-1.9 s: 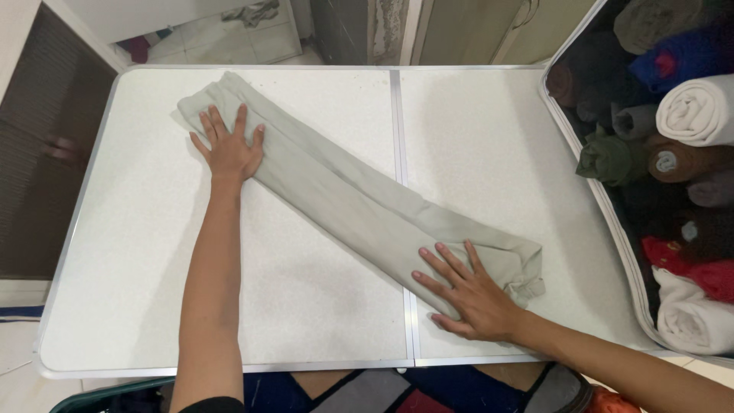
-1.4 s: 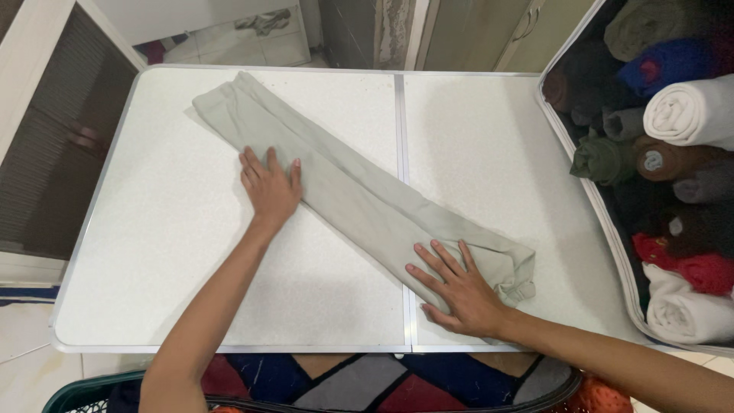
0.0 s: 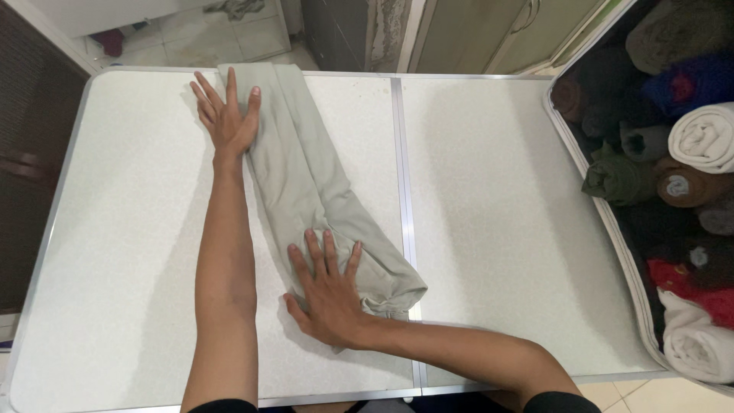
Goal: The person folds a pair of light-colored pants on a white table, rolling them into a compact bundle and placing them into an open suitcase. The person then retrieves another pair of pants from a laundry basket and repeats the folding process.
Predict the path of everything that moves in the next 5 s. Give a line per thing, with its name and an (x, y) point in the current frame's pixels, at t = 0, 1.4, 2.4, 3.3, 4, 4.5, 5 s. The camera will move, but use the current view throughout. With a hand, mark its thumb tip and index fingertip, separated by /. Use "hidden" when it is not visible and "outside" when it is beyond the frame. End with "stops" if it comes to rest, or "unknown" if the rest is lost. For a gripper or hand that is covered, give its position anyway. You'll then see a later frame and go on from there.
light gray-green pants: (312, 201) (326, 230) (340, 227) stops
left hand: (258, 93)/(233, 71) (363, 378)/(361, 341) (376, 370)/(372, 338) (361, 344)/(369, 333) (356, 341)/(361, 327) (364, 348)/(365, 327) (364, 342)/(360, 332)
right hand: (288, 299)/(297, 246) (397, 343)/(376, 329) (391, 328)/(384, 309) (399, 353)/(387, 327) (389, 347)/(406, 322) (389, 336)/(401, 316) (386, 325)/(400, 313)

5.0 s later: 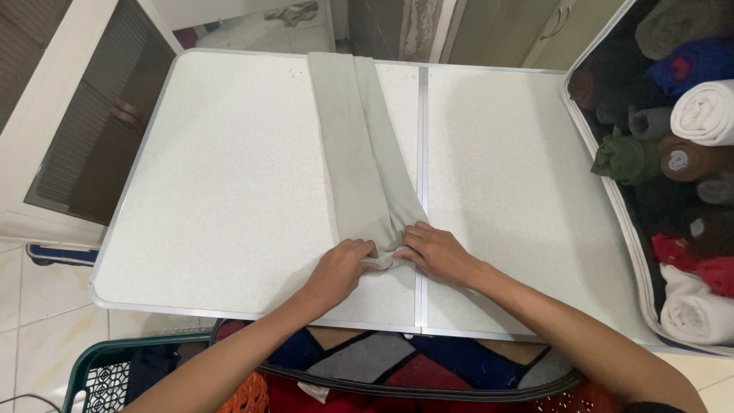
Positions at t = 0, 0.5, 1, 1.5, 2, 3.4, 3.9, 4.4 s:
left hand: (374, 268)/(372, 260) (375, 260)/(374, 260) (371, 256)/(372, 255) (382, 269)/(370, 255) (370, 268)/(371, 260) (372, 238)/(366, 243) (374, 239)/(369, 237) (380, 257)/(371, 228)
right hand: (395, 259)/(409, 253) (396, 259)/(406, 254) (409, 273)/(415, 250) (403, 249)/(409, 245) (404, 239)/(411, 235) (401, 233)/(406, 235) (400, 251)/(408, 233) (400, 245)/(400, 230)

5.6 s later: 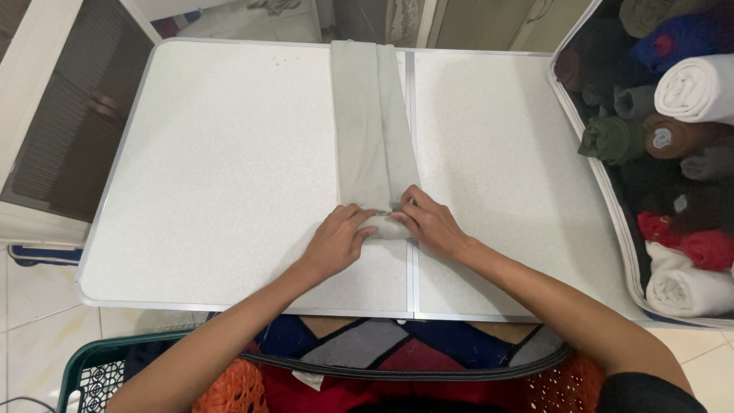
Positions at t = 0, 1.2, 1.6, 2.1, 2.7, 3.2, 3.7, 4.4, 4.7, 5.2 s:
light gray-green pants: (372, 147) (377, 145) (375, 143) (376, 144) (376, 144) (372, 152) (373, 149) (370, 154) (372, 157) (375, 167)
left hand: (374, 231)/(373, 217) (379, 252)/(370, 217) (380, 249)/(372, 221) (377, 236)/(366, 217) (377, 239)/(366, 219) (369, 219)/(363, 217) (369, 254)/(360, 210) (371, 248)/(361, 213) (370, 246)/(364, 215) (376, 253)/(366, 215)
right hand: (394, 219)/(403, 214) (396, 215)/(393, 217) (396, 218)/(399, 216) (385, 240)/(393, 218) (390, 225)/(398, 220) (383, 249)/(395, 213) (385, 232)/(394, 219) (383, 247)/(390, 211) (383, 245)/(385, 211) (386, 230)/(389, 227)

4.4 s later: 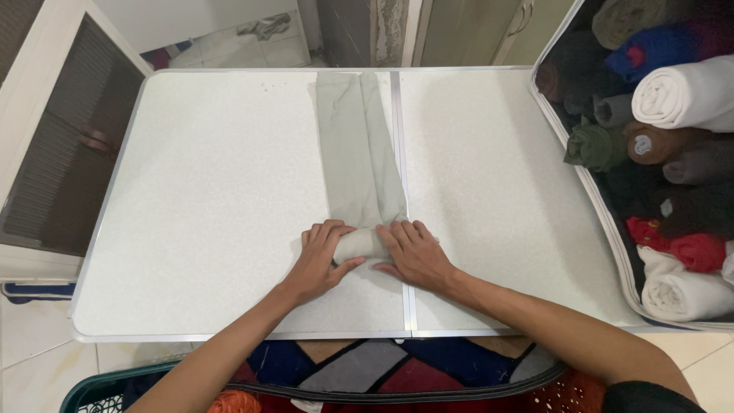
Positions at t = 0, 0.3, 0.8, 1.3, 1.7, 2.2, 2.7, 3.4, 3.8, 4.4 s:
light gray-green pants: (360, 172) (363, 175) (366, 184) (367, 187) (366, 191) (366, 192) (361, 212) stops
left hand: (365, 264)/(354, 230) (364, 262)/(357, 232) (370, 269)/(359, 232) (370, 263)/(355, 234) (365, 261)/(357, 236) (346, 231)/(358, 226) (359, 165)/(350, 138) (359, 124)/(359, 106) (351, 118)/(351, 109) (336, 217)/(346, 194)
right hand: (377, 262)/(383, 226) (377, 260)/(377, 226) (379, 245)/(382, 242) (373, 275)/(376, 228) (379, 275)/(377, 234) (380, 277)/(379, 241) (382, 297)/(372, 259) (383, 298)/(374, 262) (381, 297)/(372, 260) (376, 304)/(370, 265)

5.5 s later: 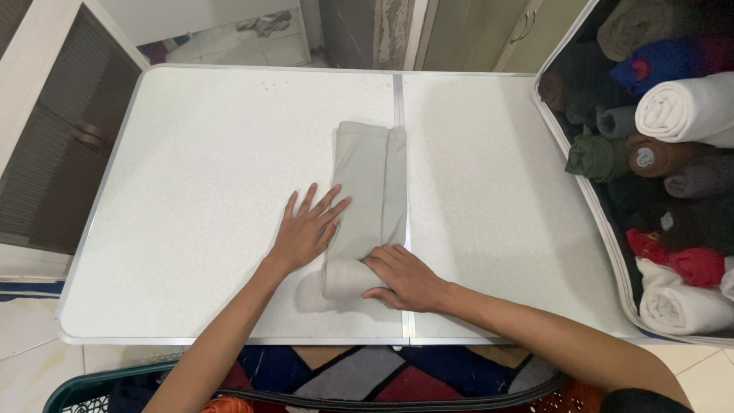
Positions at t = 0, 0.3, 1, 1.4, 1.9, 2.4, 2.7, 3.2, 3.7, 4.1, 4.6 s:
light gray-green pants: (367, 216) (368, 210) (365, 209) (364, 211) (363, 210) (360, 209) (359, 209) (358, 207) (352, 207) (352, 205) (346, 222)
left hand: (337, 220)/(349, 200) (348, 262)/(345, 249) (344, 286)/(355, 259) (352, 285)/(359, 257) (355, 291)/(349, 252) (357, 287)/(347, 250) (357, 284)/(343, 254) (359, 277)/(364, 242) (352, 279)/(356, 244) (358, 279)/(355, 238) (368, 289)/(344, 253)
right hand: (364, 299)/(362, 264) (365, 293)/(363, 265) (372, 274)/(372, 258) (374, 271)/(376, 252) (375, 291)/(371, 246) (378, 286)/(376, 250) (378, 279)/(373, 248) (381, 261)/(372, 240) (380, 252)/(372, 240) (380, 248)/(373, 234) (381, 238)/(374, 240)

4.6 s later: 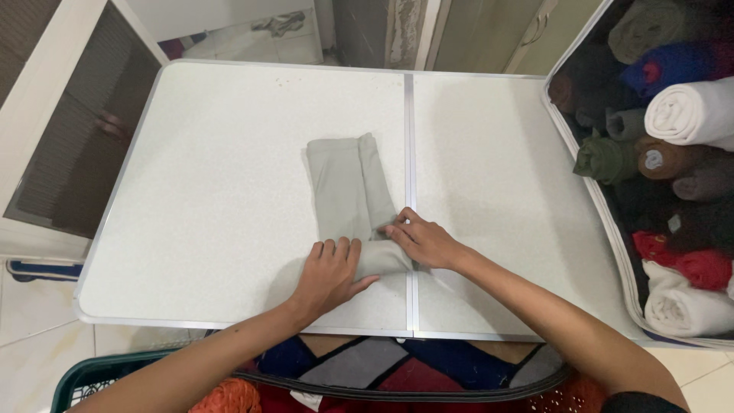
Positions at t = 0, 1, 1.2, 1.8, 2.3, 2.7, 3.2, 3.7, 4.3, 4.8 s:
left hand: (375, 278)/(351, 242) (372, 267)/(347, 240) (372, 265)/(348, 242) (369, 270)/(352, 236) (346, 164)/(325, 145) (342, 153)/(328, 148) (365, 159)/(359, 149) (346, 161)/(344, 151) (326, 196)/(337, 181) (344, 235)/(346, 213)
right hand: (388, 228)/(381, 231) (396, 257)/(404, 248) (400, 251)/(399, 252) (388, 272)/(379, 228) (362, 276)/(362, 235) (372, 287)/(362, 250) (362, 286)/(362, 252) (361, 287)/(360, 250) (363, 285)/(357, 249) (350, 261)/(355, 237)

